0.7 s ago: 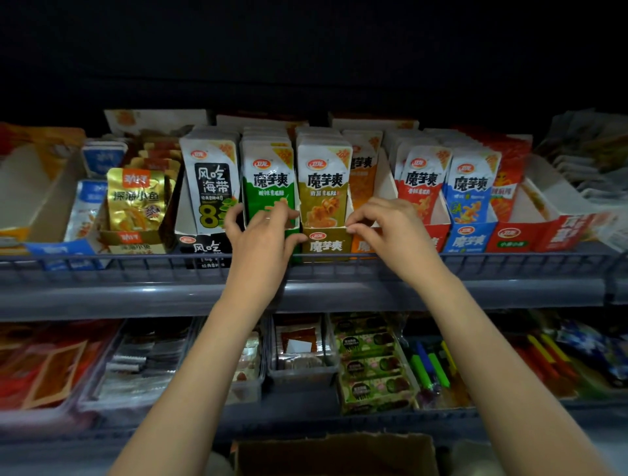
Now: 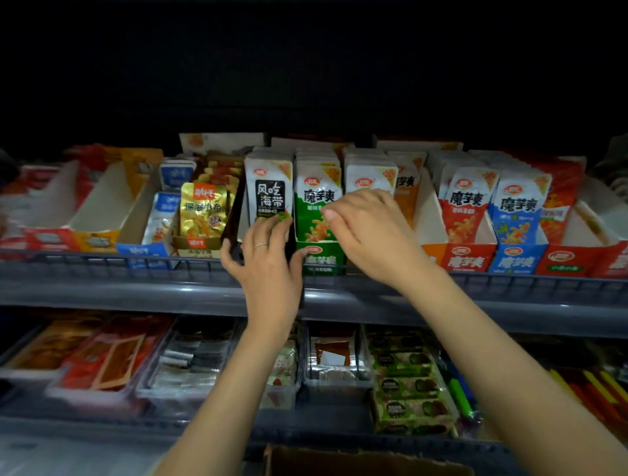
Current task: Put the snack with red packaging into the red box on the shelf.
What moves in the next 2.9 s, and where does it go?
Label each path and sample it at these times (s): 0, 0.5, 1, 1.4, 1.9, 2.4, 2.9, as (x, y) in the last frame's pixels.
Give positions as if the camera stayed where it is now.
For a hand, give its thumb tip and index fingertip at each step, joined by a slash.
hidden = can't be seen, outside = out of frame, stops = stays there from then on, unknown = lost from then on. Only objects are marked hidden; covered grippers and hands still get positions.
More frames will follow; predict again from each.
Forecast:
left hand: (301, 248)/(291, 221) (286, 242)/(298, 242) (289, 246)/(299, 241) (282, 247)/(265, 235) (276, 244)/(270, 231) (288, 238)/(285, 238) (282, 242)/(279, 233)
right hand: (328, 207)/(321, 210) (302, 224)/(319, 250) (305, 226)/(318, 232) (267, 205)/(259, 202) (252, 216)/(268, 222) (303, 225)/(311, 213) (376, 220)/(375, 223)

